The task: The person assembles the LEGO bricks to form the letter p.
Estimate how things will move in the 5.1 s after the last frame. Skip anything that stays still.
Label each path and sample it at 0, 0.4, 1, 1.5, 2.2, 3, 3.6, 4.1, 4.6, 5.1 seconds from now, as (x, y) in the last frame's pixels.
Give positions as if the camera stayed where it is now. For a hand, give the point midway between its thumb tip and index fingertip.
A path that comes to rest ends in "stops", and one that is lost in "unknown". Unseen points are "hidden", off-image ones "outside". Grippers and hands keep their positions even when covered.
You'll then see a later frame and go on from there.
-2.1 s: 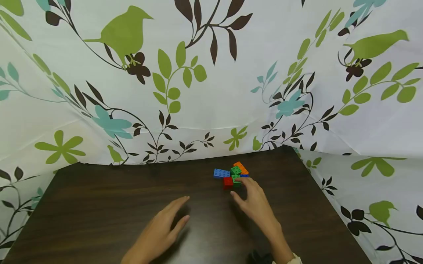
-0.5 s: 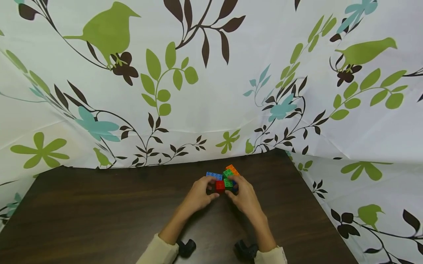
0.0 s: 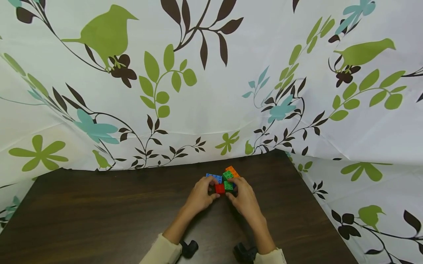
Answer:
red square LEGO brick: (220, 188) (214, 191) (198, 196) (191, 198) stops
green square LEGO brick: (229, 186) (229, 188) (228, 189) (228, 189) (225, 190) (219, 189) (213, 188) (208, 186) (202, 184) (197, 184)
left hand: (217, 193) (210, 196) (194, 202) (186, 203) stops
right hand: (226, 190) (226, 191) (225, 192) (225, 192) (223, 192) (217, 191) (212, 191) (205, 188) (199, 187) (194, 188)

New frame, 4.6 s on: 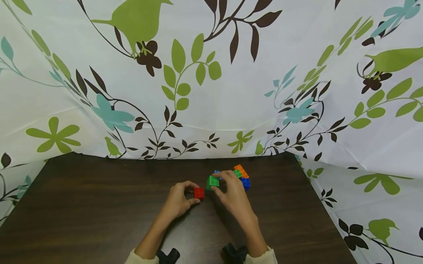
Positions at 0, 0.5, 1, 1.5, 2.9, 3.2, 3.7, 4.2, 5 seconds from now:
green square LEGO brick: (213, 182) (209, 181) (203, 184) (201, 186) stops
right hand: (210, 184) (205, 185) (199, 187) (197, 189) stops

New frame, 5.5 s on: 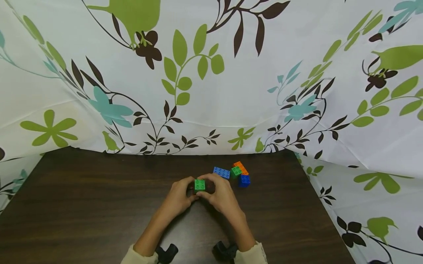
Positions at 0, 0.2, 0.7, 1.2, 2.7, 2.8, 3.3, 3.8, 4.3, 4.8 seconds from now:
right hand: (196, 189) (197, 189) (205, 184) (210, 182) (219, 180) (219, 180) (219, 180) (218, 182) (218, 181) (221, 178)

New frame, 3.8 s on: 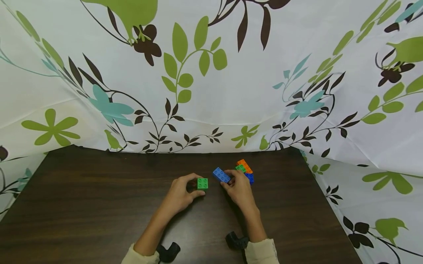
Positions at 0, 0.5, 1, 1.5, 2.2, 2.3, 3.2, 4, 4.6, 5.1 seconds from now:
light blue long LEGO brick: (221, 175) (220, 176) (223, 172) (224, 170) (219, 171) (219, 171) (211, 177) (209, 179) stops
right hand: (221, 181) (221, 180) (225, 177) (226, 175) (223, 176) (222, 176) (214, 180) (211, 182) stops

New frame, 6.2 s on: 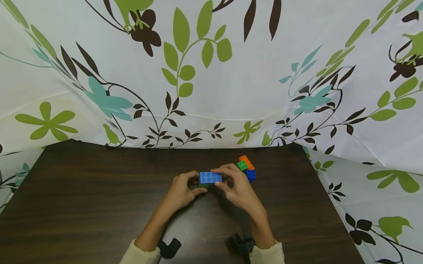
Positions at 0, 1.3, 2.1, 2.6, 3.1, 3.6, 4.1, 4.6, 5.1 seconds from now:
left hand: (202, 187) (203, 187) (202, 187) (198, 184) (196, 183) (195, 177) stops
right hand: (211, 180) (210, 181) (215, 178) (235, 171) (245, 169) (251, 169) (251, 173) stops

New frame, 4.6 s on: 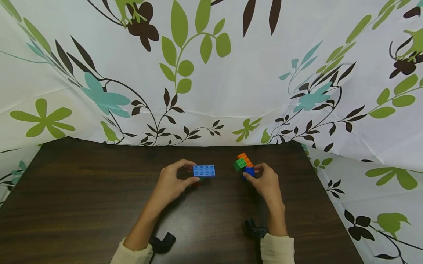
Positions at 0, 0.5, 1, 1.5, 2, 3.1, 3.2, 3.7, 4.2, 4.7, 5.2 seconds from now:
dark blue square LEGO brick: (250, 172) (250, 170) (246, 168) (239, 165) (233, 164) (219, 162) (217, 162) (210, 163) (205, 165) (202, 165) (202, 166)
right hand: (250, 173) (250, 171) (246, 167) (238, 165) (231, 162) (219, 162) (218, 162) (210, 164) (205, 166) stops

